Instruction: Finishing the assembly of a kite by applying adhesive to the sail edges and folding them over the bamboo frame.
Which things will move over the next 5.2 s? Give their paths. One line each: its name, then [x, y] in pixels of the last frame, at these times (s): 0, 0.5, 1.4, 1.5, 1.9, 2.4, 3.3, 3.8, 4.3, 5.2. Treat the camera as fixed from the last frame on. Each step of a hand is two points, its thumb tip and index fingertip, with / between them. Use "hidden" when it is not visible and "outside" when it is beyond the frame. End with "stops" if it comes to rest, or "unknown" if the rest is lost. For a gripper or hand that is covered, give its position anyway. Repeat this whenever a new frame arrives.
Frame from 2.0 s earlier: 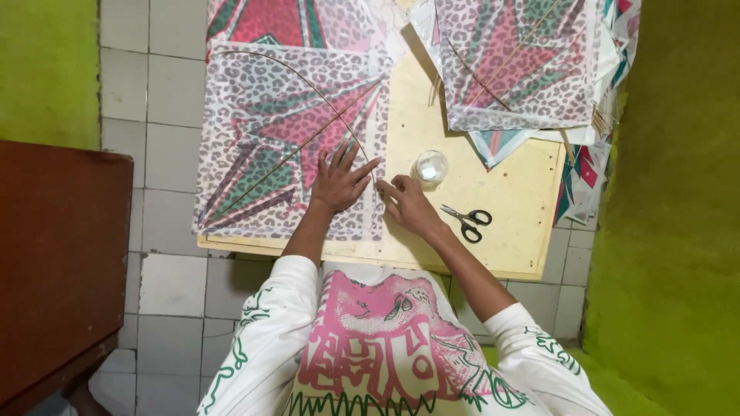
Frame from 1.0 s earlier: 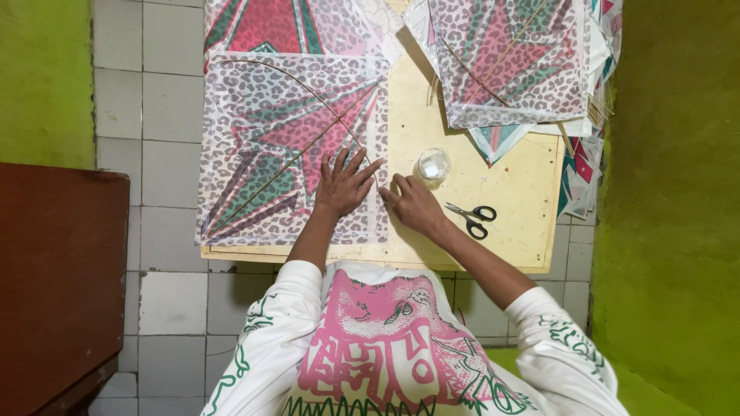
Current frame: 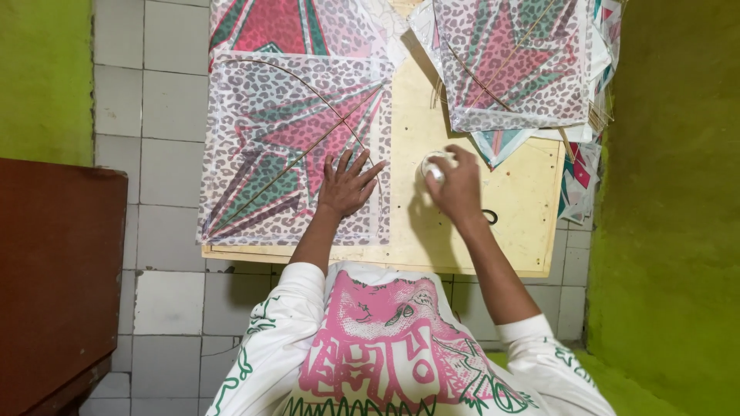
right hand: [434, 172]/[432, 161] [428, 181]/[439, 179] [409, 196]/[402, 180] [402, 201]/[392, 183] [394, 204]/[384, 183] [395, 198]/[385, 177] [394, 201]/[385, 185] [396, 213]/[385, 193] [388, 191]/[386, 162] [427, 176]/[440, 176]

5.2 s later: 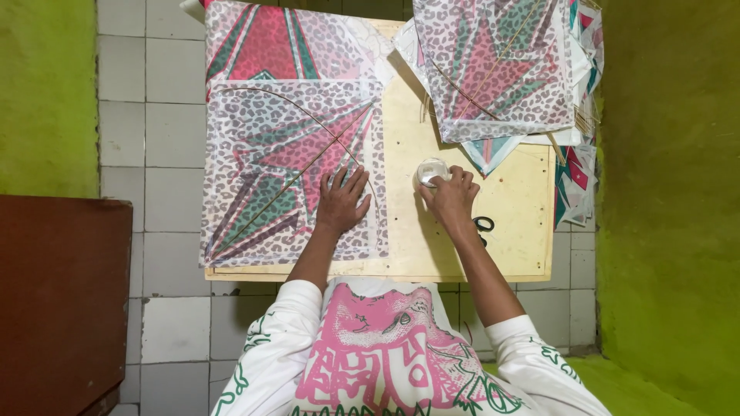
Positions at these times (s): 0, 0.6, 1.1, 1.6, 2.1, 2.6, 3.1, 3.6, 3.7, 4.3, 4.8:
right hand: [420, 188]/[433, 186] [391, 200]/[401, 183] [369, 205]/[378, 184] [370, 205]/[377, 182] [376, 196]/[376, 175] [377, 202]/[374, 186] [389, 208]/[380, 182] [395, 210]/[377, 176] [395, 221]/[377, 194] [399, 200]/[393, 167] [425, 186]/[437, 182]

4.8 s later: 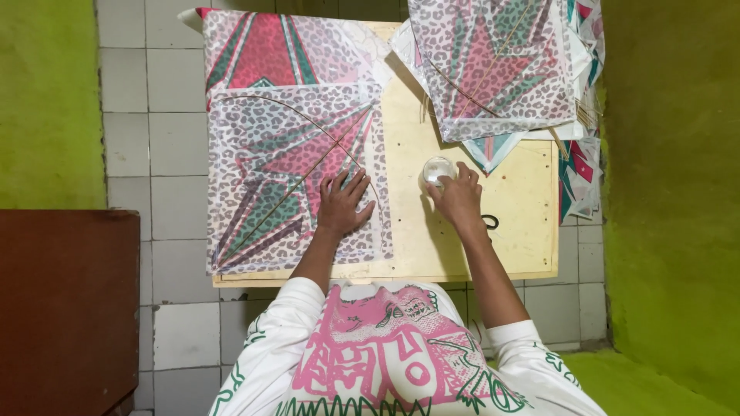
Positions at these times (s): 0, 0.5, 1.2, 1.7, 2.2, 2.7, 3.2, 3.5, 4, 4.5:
right hand: [427, 186]/[439, 181] [428, 186]/[435, 182] [386, 198]/[381, 172] [386, 199]/[378, 182] [387, 200]/[379, 179] [391, 207]/[379, 189] [392, 200]/[378, 178] [389, 216]/[379, 197] [386, 184]/[378, 158] [426, 187]/[439, 185]

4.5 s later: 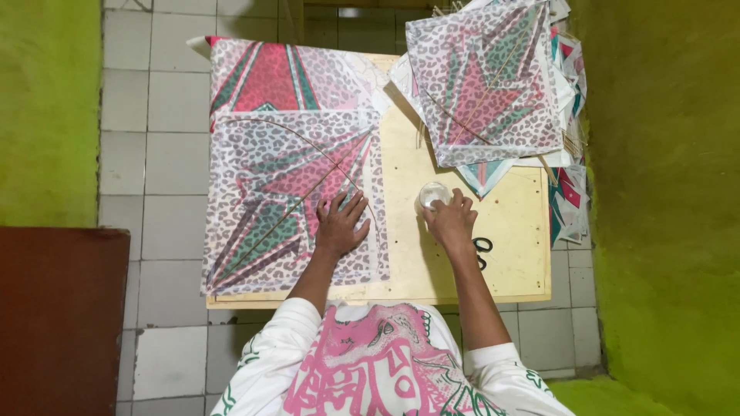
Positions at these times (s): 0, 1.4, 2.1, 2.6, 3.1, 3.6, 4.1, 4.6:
right hand: [423, 209]/[435, 208] [380, 208]/[376, 190] [379, 213]/[374, 200] [385, 219]/[376, 203] [381, 205]/[375, 181] [387, 213]/[377, 187] [384, 221]/[378, 191] [387, 222]/[376, 196]

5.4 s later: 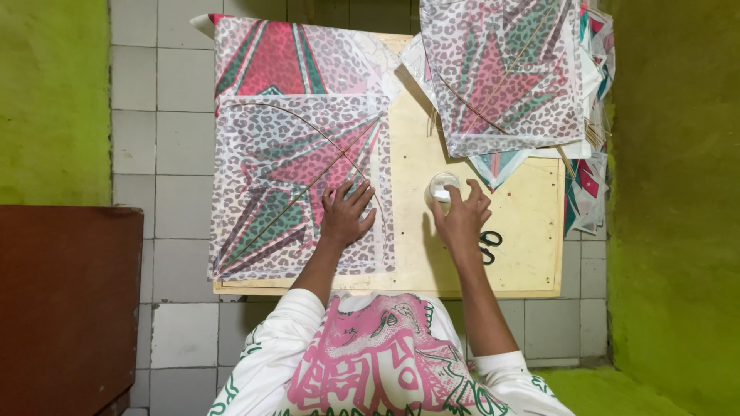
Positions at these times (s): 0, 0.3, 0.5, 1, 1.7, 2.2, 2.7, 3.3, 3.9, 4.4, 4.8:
right hand: [436, 203]/[447, 190] [434, 200]/[446, 197] [432, 200]/[445, 198] [433, 201]/[449, 191] [370, 176]/[382, 154] [370, 175]/[383, 154] [375, 179]/[382, 167] [376, 180]/[382, 165] [376, 178]/[382, 163] [373, 183]/[382, 170] [446, 184]/[458, 178]

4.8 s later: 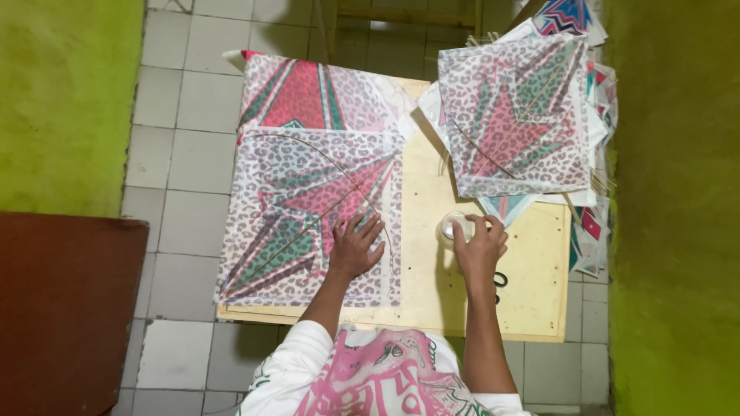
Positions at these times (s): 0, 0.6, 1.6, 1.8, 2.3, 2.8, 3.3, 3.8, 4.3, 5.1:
right hand: [455, 224]/[467, 219] [441, 234]/[452, 231] [389, 203]/[393, 193] [389, 198]/[395, 183] [389, 208]/[394, 199] [387, 207]/[394, 197] [381, 217]/[393, 198] [381, 196]/[395, 175] [382, 189]/[396, 164] [437, 226]/[448, 231]

